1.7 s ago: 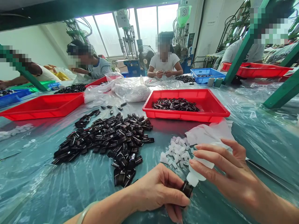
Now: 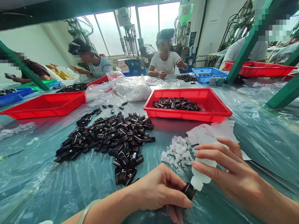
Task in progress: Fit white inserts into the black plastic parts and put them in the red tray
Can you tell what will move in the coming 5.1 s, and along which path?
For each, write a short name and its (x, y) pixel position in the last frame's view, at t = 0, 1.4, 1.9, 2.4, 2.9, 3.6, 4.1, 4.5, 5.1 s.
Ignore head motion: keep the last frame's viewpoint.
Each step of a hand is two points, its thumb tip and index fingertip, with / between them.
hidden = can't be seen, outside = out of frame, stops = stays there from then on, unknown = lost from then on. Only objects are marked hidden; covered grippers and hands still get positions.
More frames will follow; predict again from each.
small white squeeze bottle: (203, 170) (229, 127) (228, 126) (231, 127) stops
black plastic part: (189, 192) (185, 181) (184, 179) (184, 182) (184, 184) (185, 184) (184, 184) (186, 183) (186, 179)
white plastic insert: hidden (202, 167) (202, 167) (202, 167) (200, 167) (187, 182) (186, 181) hidden hidden
left hand: (193, 205)/(191, 209) (195, 197)/(195, 190) (193, 187)/(193, 190) (195, 192)/(193, 188) (194, 193)/(194, 188) (195, 193)/(198, 196) (195, 192)/(198, 197) (195, 190)/(196, 196) (195, 188)/(192, 192)
right hand: (209, 168)/(196, 169) (224, 126)/(224, 122) (223, 127)/(231, 121) (210, 155)/(209, 163) (204, 165)/(203, 174) (191, 183)/(189, 195) (192, 184)/(189, 198) (195, 182)/(194, 195) (220, 151)/(220, 158)

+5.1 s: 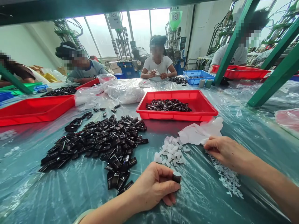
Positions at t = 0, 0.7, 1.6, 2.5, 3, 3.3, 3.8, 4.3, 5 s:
black plastic part: (176, 179) (176, 179) (178, 182) (178, 182) (177, 180) (177, 175) (166, 98) hidden hidden
black plastic part: hidden hidden hidden hidden hidden hidden hidden (133, 165) (173, 165)
small thin white insert: hidden (203, 146) (179, 177) (178, 177) (177, 175) (177, 171) hidden hidden hidden
left hand: (184, 186)/(183, 190) (183, 187)/(182, 188) (184, 190)/(181, 195) (183, 189)/(184, 196) (183, 187)/(183, 195) (186, 182)/(180, 190) (173, 100)/(171, 102) (138, 173)/(134, 182) (176, 156)/(179, 170)
right hand: (208, 149)/(208, 156) (208, 147)/(208, 154) (185, 175)/(185, 186) (186, 180)/(178, 187) (185, 180)/(178, 186) (186, 168)/(175, 160) (185, 169)/(176, 167) (187, 171)/(178, 171) (186, 168)/(179, 170)

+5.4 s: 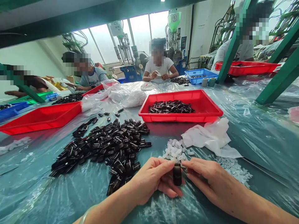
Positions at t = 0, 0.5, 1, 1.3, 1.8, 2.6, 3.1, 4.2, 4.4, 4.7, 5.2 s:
small white squeeze bottle: (221, 126) (221, 126) (220, 126) (217, 131) (197, 159) (193, 167) stops
black plastic part: (177, 174) (176, 176) (176, 176) (179, 181) (183, 185) (185, 189) (185, 189) (186, 191) stops
left hand: (175, 160)/(183, 177) (174, 160)/(183, 180) (182, 179)/(183, 179) (186, 188)/(188, 189) (190, 196)/(194, 199) (191, 198)/(193, 205) (190, 199)/(193, 206) (191, 203)/(193, 208) stops
right hand: (190, 171)/(184, 176) (210, 140)/(213, 123) (212, 130)/(217, 125) (213, 132)/(210, 122) (208, 152)/(188, 150) (200, 162)/(185, 160) (201, 163)/(186, 163) stops

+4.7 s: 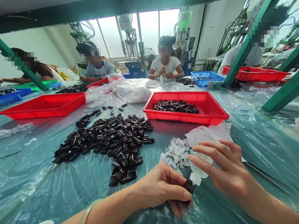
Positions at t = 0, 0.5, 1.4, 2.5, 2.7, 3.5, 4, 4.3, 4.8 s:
small white squeeze bottle: (200, 167) (200, 166) (199, 166) (205, 152) (222, 130) (226, 129) (229, 128) stops
left hand: (196, 198)/(196, 204) (197, 198)/(196, 205) (197, 198)/(196, 206) (196, 203)/(197, 201) (195, 203)/(198, 200) (196, 199)/(196, 195) (198, 201)/(197, 198) stops
right hand: (205, 162)/(192, 161) (205, 161)/(192, 162) (206, 162)/(192, 161) (204, 152)/(197, 141) (211, 135)/(215, 131) unknown

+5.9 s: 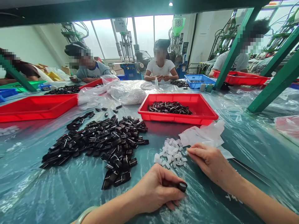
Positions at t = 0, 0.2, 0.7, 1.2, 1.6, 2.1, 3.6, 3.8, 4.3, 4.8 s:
black plastic part: (182, 187) (182, 187) (181, 187) (181, 187) (181, 187) (179, 183) (184, 193) (184, 194) (181, 183) hidden
white plastic insert: (187, 151) (182, 175) (181, 183) (182, 183) hidden hidden hidden hidden hidden hidden
small thin white insert: hidden hidden hidden hidden hidden (204, 155) (187, 190) (187, 192) hidden hidden
left hand: (189, 197)/(188, 194) (187, 196)/(189, 196) (186, 194)/(192, 198) (188, 195)/(192, 197) (187, 195)/(190, 199) (185, 179)/(186, 193) (189, 202)/(195, 207) (189, 204)/(194, 209) (188, 189)/(188, 194) (175, 101)/(173, 104)
right hand: (190, 152)/(186, 158) (190, 174)/(182, 182) (188, 183)/(182, 194) (191, 184)/(189, 198) (190, 185)/(190, 199) (208, 154)/(210, 163) (187, 191)/(187, 191) (187, 194)/(188, 193) (181, 176)/(179, 180) (182, 166)/(178, 166)

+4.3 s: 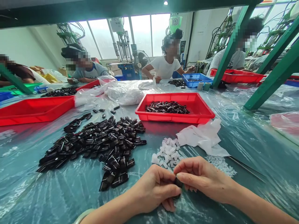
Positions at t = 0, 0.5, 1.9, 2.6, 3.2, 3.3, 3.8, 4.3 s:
small white squeeze bottle: (214, 127) (214, 127) (214, 127) (212, 128) (190, 155) (187, 158) (184, 165) (186, 166)
black plastic part: hidden hidden (165, 164) (167, 171) (174, 179) (175, 180) (176, 182) (176, 183)
left hand: (184, 188)/(185, 194) (171, 101)/(169, 104) (168, 157)/(172, 163) (170, 161)/(173, 170) (181, 189)/(180, 190) (182, 191)/(182, 194) (184, 191)/(184, 197) (182, 192)/(182, 199)
right hand: (177, 176)/(176, 180) (178, 166)/(175, 166) (178, 172)/(175, 174) (203, 131)/(210, 125) (200, 149)/(182, 146) (196, 151)/(180, 151) (191, 159)/(177, 158) (191, 160)/(179, 161)

